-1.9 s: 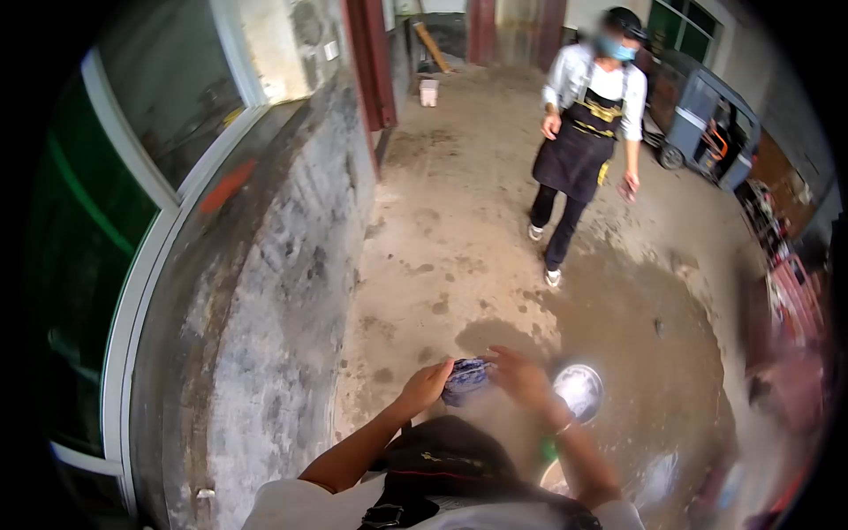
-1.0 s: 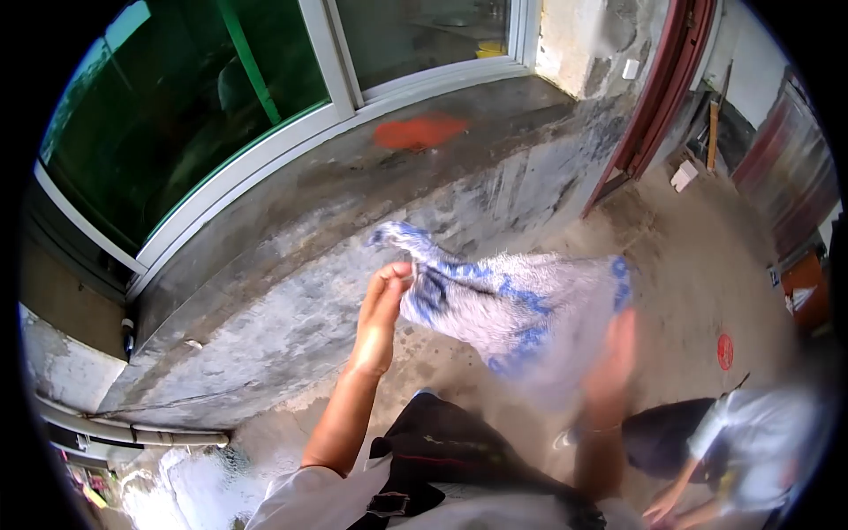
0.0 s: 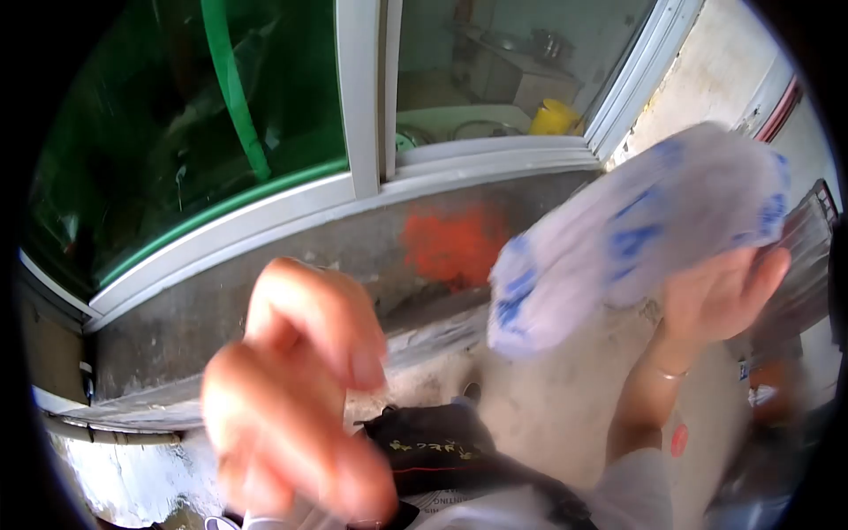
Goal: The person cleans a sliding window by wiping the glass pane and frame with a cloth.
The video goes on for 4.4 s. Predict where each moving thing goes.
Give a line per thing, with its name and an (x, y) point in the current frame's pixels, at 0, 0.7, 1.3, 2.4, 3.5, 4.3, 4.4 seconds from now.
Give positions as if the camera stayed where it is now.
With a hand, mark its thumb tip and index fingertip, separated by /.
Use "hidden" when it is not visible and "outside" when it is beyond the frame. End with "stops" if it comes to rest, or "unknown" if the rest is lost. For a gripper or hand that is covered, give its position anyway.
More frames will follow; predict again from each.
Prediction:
blue and white cloth: (636, 232) outside outside outside (627, 71) (495, 156) (551, 148)
left hand: (302, 484)/(339, 458) (391, 241)/(386, 229) (391, 77)/(381, 29) (394, 60)/(378, 22) (402, 53)/(389, 17) (406, 54)/(387, 24) (402, 54)/(384, 24)

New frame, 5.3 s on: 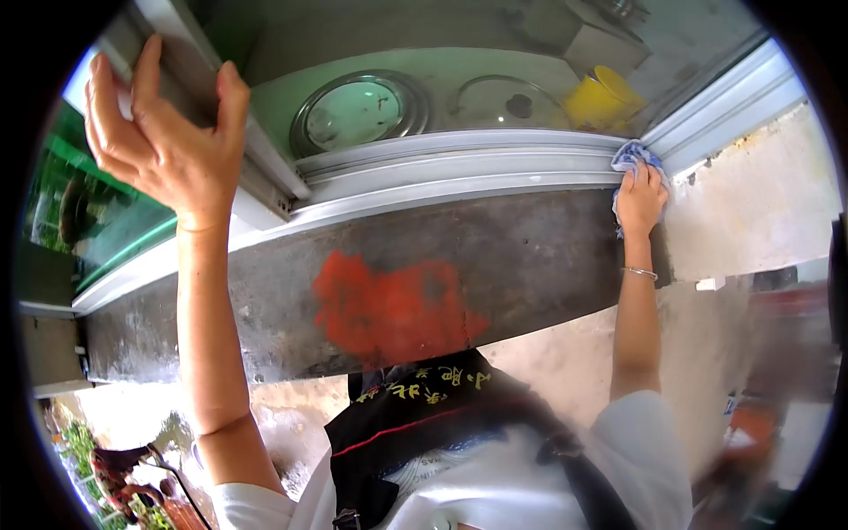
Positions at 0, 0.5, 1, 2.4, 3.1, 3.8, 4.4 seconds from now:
blue and white cloth: (636, 166) (345, 258) (294, 310) (199, 54) (199, 136) (341, 338) (404, 299)
left hand: (228, 55)/(166, 39) (233, 162)/(170, 129) (280, 315)/(260, 276) unknown
right hand: (623, 166)/(631, 158) (345, 224)/(327, 213) (456, 256)/(439, 259) (446, 275)/(444, 278) (450, 282)/(448, 286) (386, 334)/(358, 270) (489, 194)/(417, 193)

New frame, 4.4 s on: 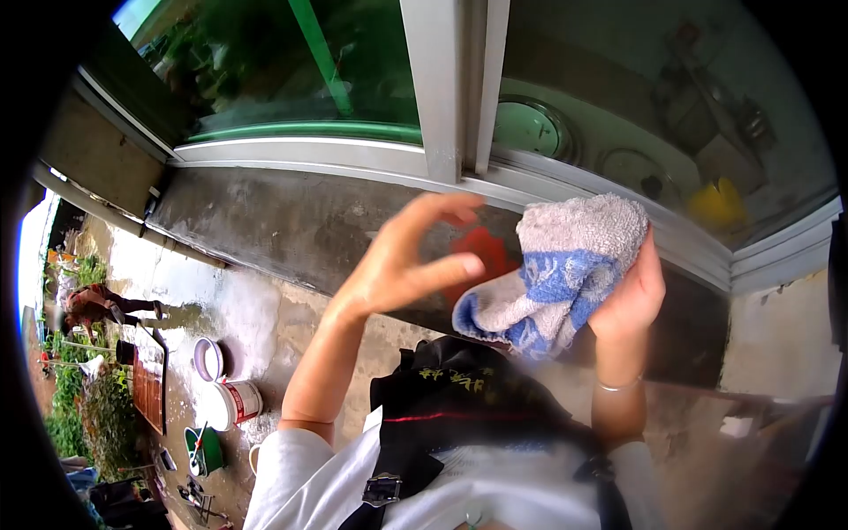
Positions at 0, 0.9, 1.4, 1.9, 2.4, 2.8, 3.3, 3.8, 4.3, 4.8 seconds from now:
blue and white cloth: (563, 272) outside (479, 178) (431, 79) (482, 175) (512, 185) (507, 186) (684, 258) (512, 196) (517, 200)
left hand: (479, 250)/(469, 209) (370, 238)/(361, 213) (376, 242)/(373, 229) (371, 247)/(368, 239) (372, 253)/(368, 251) (370, 248)/(369, 247) (364, 245)/(364, 241) (369, 247)/(369, 245) (371, 241)/(371, 238) (381, 243)/(382, 240)

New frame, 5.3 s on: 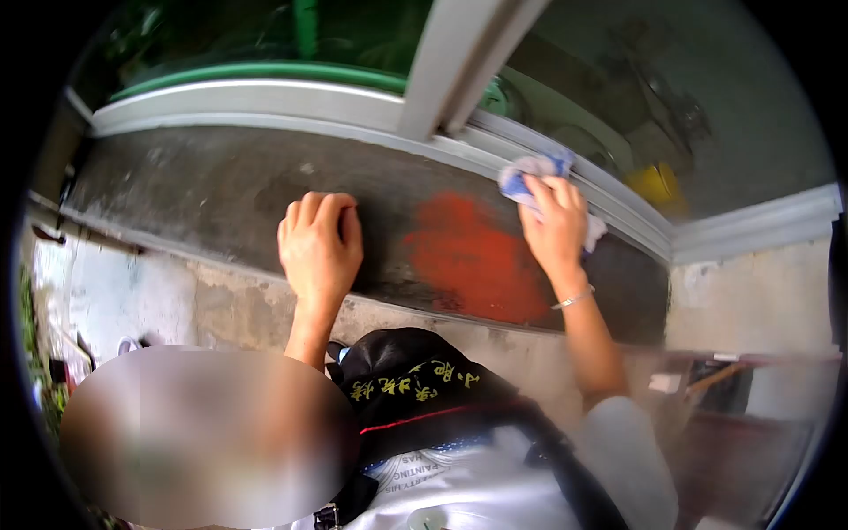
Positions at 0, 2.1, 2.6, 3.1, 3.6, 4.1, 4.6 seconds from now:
blue and white cloth: (543, 188) hidden (622, 31) (736, 36) hidden (676, 181) hidden

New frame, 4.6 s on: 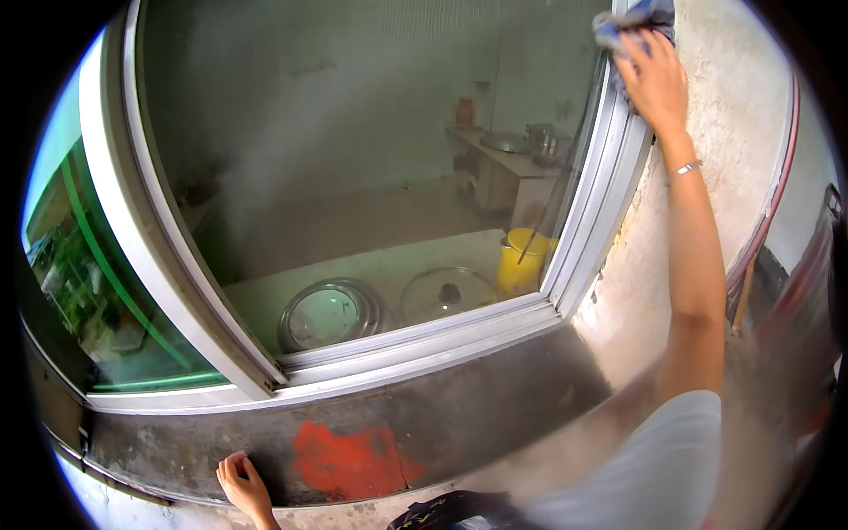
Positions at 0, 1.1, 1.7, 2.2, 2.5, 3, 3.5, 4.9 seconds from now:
blue and white cloth: (636, 29) (346, 356) (299, 369) (309, 373) (309, 375) stops
left hand: (243, 457)/(243, 457) (246, 458)/(245, 459) (243, 469)/(242, 466) (213, 500)/(193, 484) (196, 516)/(168, 503) (198, 516)/(171, 501) (223, 523)/(203, 512) (224, 525)/(202, 508)
right hand: (626, 57)/(626, 32) (336, 375)/(330, 356) (289, 383)/(293, 368) (292, 382)/(292, 363) (293, 383)/(296, 368) stops

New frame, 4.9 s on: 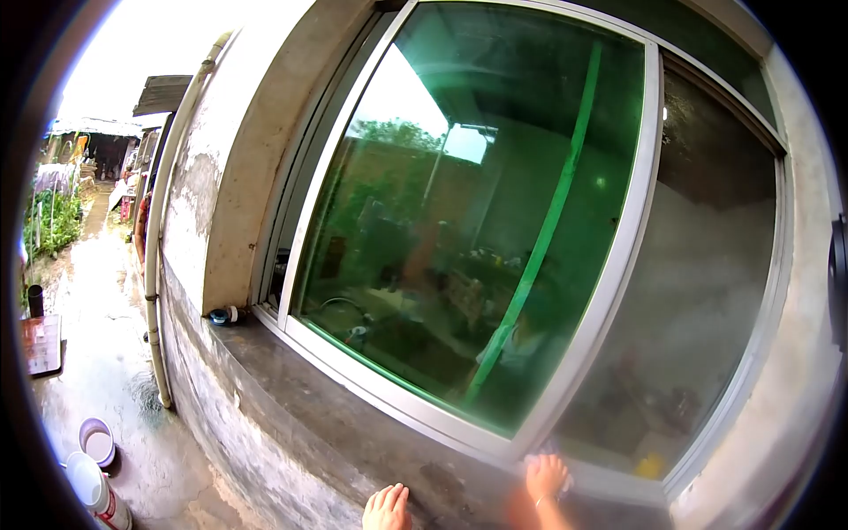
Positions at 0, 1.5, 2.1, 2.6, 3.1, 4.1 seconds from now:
blue and white cloth: (545, 465) hidden (547, 452) (554, 464) (529, 453) (479, 430)
left hand: (406, 512)/(404, 489) (407, 508)/(405, 488) (467, 414)/(495, 421) (424, 368)/(445, 350) (321, 382)/(318, 358) (307, 398)/(312, 385)
right hand: (532, 462)/(539, 455) (531, 456)/(540, 449) (536, 458)/(543, 451) (567, 444)/(565, 445) (571, 55)/(589, 41) (478, 427)/(485, 413)

